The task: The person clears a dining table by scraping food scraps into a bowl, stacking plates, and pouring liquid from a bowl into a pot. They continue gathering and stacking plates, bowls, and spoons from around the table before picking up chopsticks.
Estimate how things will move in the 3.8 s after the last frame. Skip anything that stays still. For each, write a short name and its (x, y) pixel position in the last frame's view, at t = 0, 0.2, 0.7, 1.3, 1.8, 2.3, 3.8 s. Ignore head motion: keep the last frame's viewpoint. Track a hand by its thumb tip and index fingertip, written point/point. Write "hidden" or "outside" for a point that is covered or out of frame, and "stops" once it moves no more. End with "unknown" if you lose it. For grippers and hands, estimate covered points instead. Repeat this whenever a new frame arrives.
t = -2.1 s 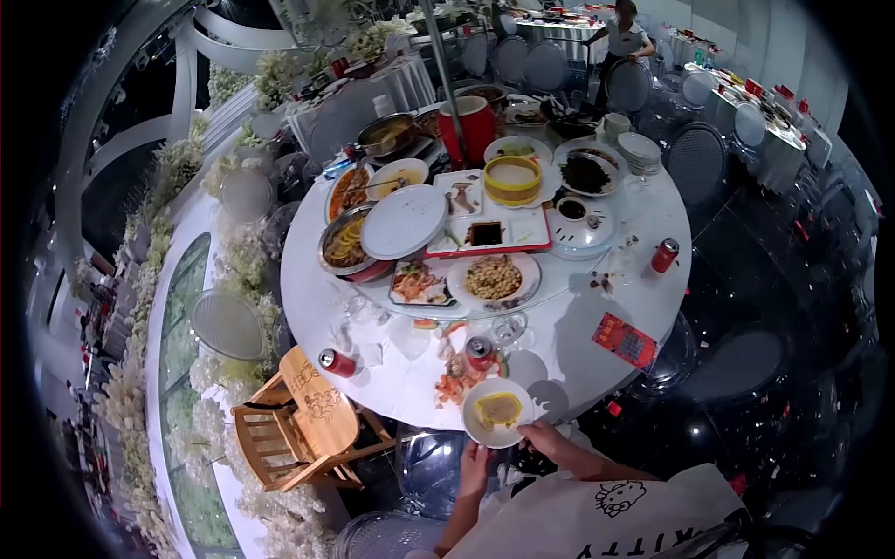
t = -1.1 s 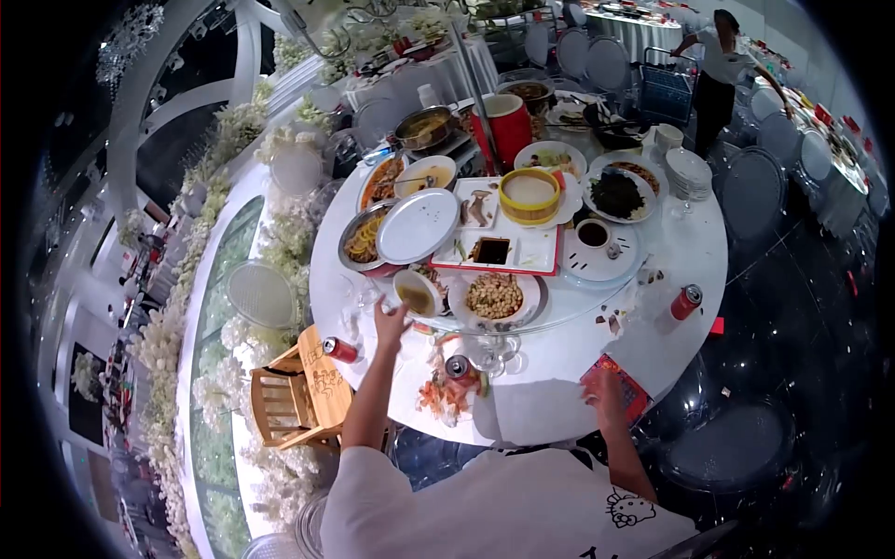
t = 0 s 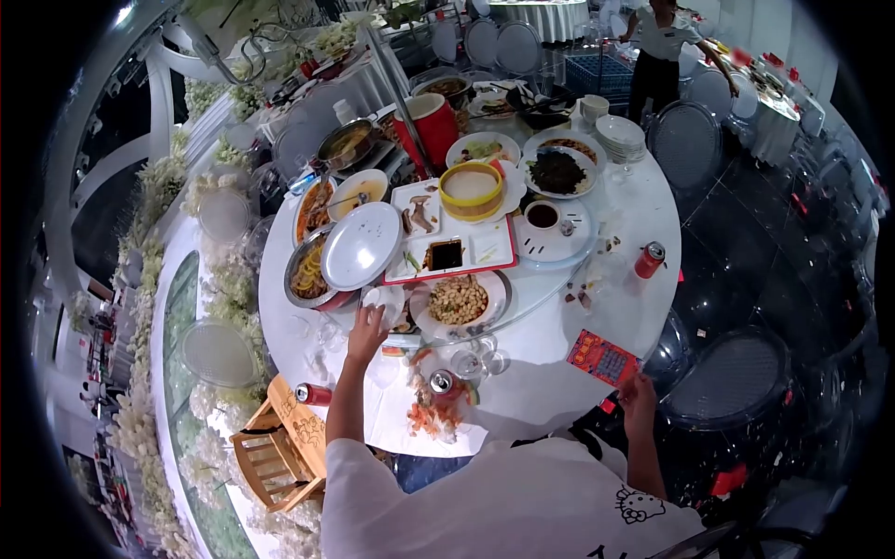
small white bowl: (383, 306) (367, 309) (371, 360) (418, 402) (437, 394) (453, 400) (398, 474)
yellow food scrap: hidden hidden (371, 360) (421, 407) (445, 401) (470, 408) hidden
left hand: (387, 333)/(384, 307) (380, 325)/(352, 315) (366, 389)/(340, 381) (403, 422)/(372, 400) (417, 414)/(396, 392) (432, 422)/(408, 399) (396, 497)/(373, 495)
right hand: (641, 376)/(636, 377) (614, 374)/(610, 374) (438, 375)/(427, 364) (416, 400)/(412, 397) (446, 398)/(441, 393) (466, 403)/(457, 395) (371, 316)/(358, 295)

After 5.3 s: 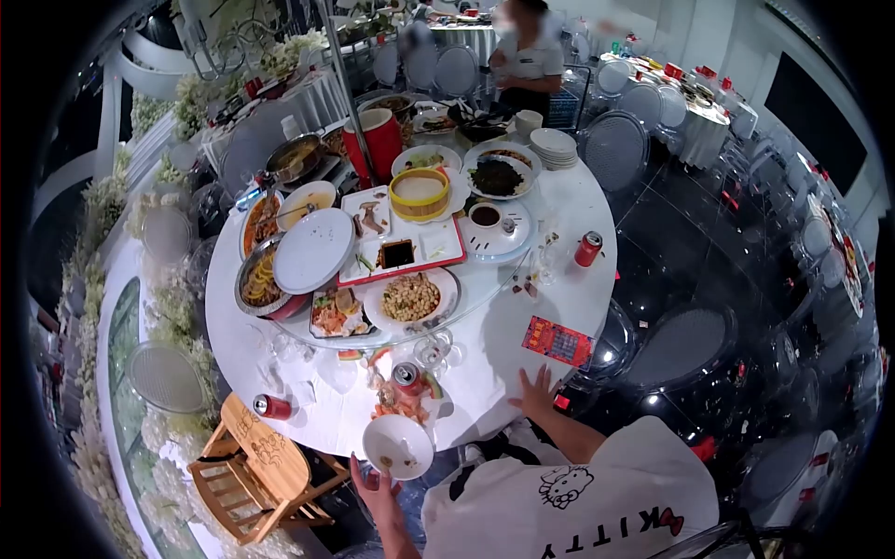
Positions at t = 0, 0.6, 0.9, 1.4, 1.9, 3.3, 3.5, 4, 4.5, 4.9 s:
small white bowl: (397, 447) (499, 417) (627, 430) (754, 421) (764, 342) (653, 173) (612, 138) (539, 116) (528, 118) (530, 119)
left hand: (387, 472)/(352, 459) (474, 436)/(455, 408) (606, 439)/(592, 412) (754, 416)/(737, 406) (762, 340)/(750, 336) (661, 181)/(653, 183) (618, 144)/(610, 149) (544, 114)/(533, 121) (529, 117)/(524, 127) (595, 122)/(586, 127)
right hand: (510, 401)/(523, 370) (602, 445)/(621, 433) (629, 447)/(636, 439) (736, 444)/(734, 441) (768, 378)/(766, 376) (706, 194)/(703, 195) (689, 170)/(687, 169) (682, 152)/(679, 152) (682, 148)/(680, 150) (690, 167)/(687, 167)

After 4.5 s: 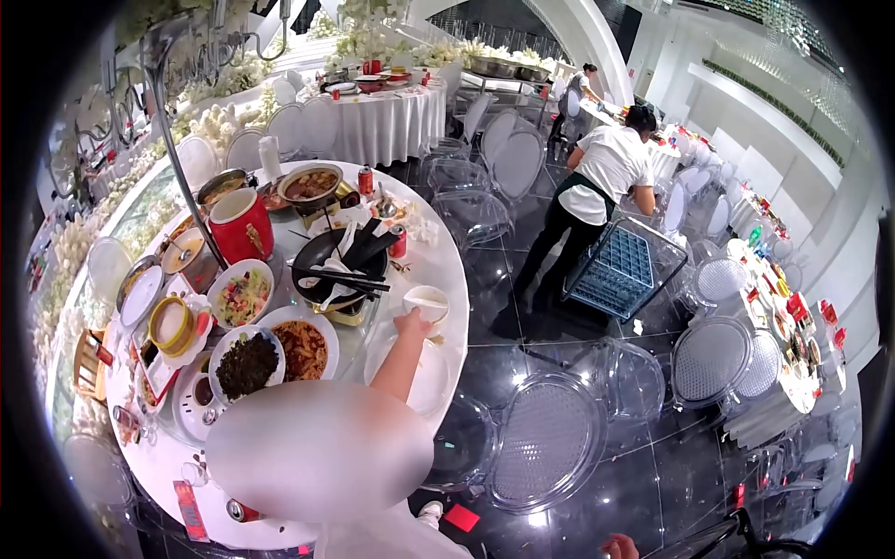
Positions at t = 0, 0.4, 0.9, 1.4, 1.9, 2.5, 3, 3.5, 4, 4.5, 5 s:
left hand: (417, 305)/(409, 312) (458, 407)/(448, 397) (657, 517)/(648, 501) (657, 485)/(660, 464) (669, 414)/(665, 390) (636, 345)/(627, 326) (575, 265)/(561, 255) (497, 261)/(481, 261) (453, 253)/(438, 259) (427, 233)/(409, 240) (432, 232)/(417, 241)
right hand: (612, 546)/(614, 538) (618, 556)/(617, 549) outside (674, 534)/(677, 526) (692, 451)/(692, 445) (671, 342)/(671, 335) (617, 289)/(615, 283) (536, 232)/(530, 228) (438, 217)/(435, 220) (392, 211)/(394, 214) (394, 207)/(391, 209)

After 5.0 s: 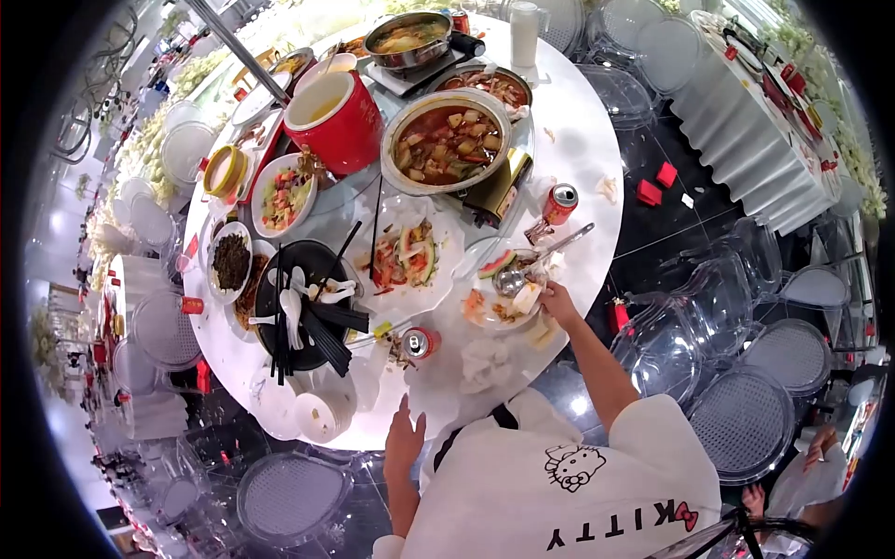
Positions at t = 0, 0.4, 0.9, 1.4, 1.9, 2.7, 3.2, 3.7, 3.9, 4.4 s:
white plate with blue motif: (503, 286) (498, 294) (505, 301) (510, 309) (511, 308) (499, 308) (500, 315) (507, 315) (489, 308) (426, 289)
metal ladle: (534, 263) (532, 268) (535, 271) (541, 275) (539, 278) (523, 268) (525, 254) (572, 235) (562, 224) (466, 267)
left hand: (421, 416)/(403, 396) (433, 417)/(418, 396) (443, 413)/(429, 392) (493, 376)/(490, 358) (509, 347)/(510, 347) (486, 347)/(476, 336) (480, 351)/(471, 338) (486, 359)/(477, 344) (471, 358)/(460, 342) (404, 327)/(398, 315)
right hand: (537, 294)/(536, 289) (535, 306)/(535, 299) (540, 318)/(542, 310) (538, 335)/(541, 327) (529, 343)/(532, 334) (569, 252)/(562, 237) (574, 261)/(569, 255) (603, 280)/(602, 279) (597, 263)/(593, 266) (527, 287)/(525, 286)

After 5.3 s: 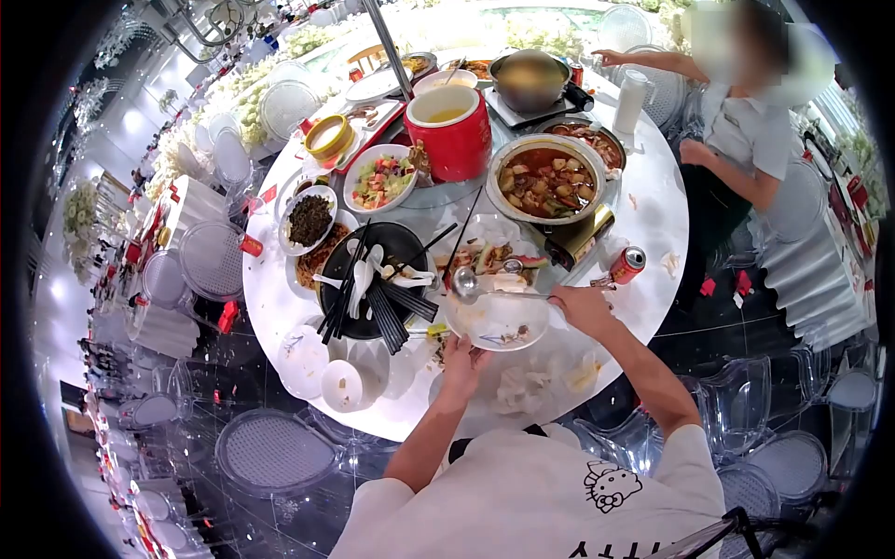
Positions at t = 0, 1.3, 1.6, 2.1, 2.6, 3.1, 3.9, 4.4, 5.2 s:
white plate with blue motif: (496, 319) (484, 327) (492, 348) (448, 383) (377, 403) (284, 397) (303, 362) stops
metal ladle: (501, 291) (535, 306) (544, 265) (517, 278) (412, 277) (389, 276) stops
left hand: (465, 336)/(469, 325) (451, 357)/(452, 342) (449, 381)/(454, 366) (405, 428)/(405, 407) (343, 444)/(345, 425) (278, 429)/(275, 420) (290, 408)/(293, 401) (377, 478)/(384, 472) (340, 530)/(345, 524)
right hand: (555, 301)/(559, 298) (591, 303)/(595, 301) (585, 286)/(590, 286) (542, 329)/(538, 334) (440, 315)/(447, 310) (399, 311)/(389, 288) (447, 424)/(443, 413) (511, 506)/(512, 497) (400, 534)/(401, 525)

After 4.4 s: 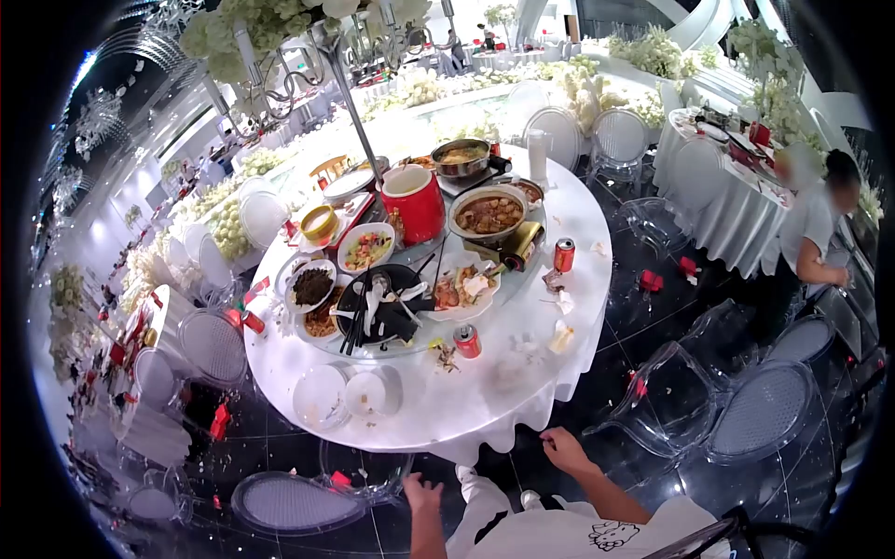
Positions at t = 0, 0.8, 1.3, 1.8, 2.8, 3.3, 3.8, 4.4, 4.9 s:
left hand: (413, 474)/(417, 473) (383, 557)/(387, 553) outside outside outside unknown
right hand: (546, 444)/(543, 436) (450, 531)/(449, 524) outside outside unknown

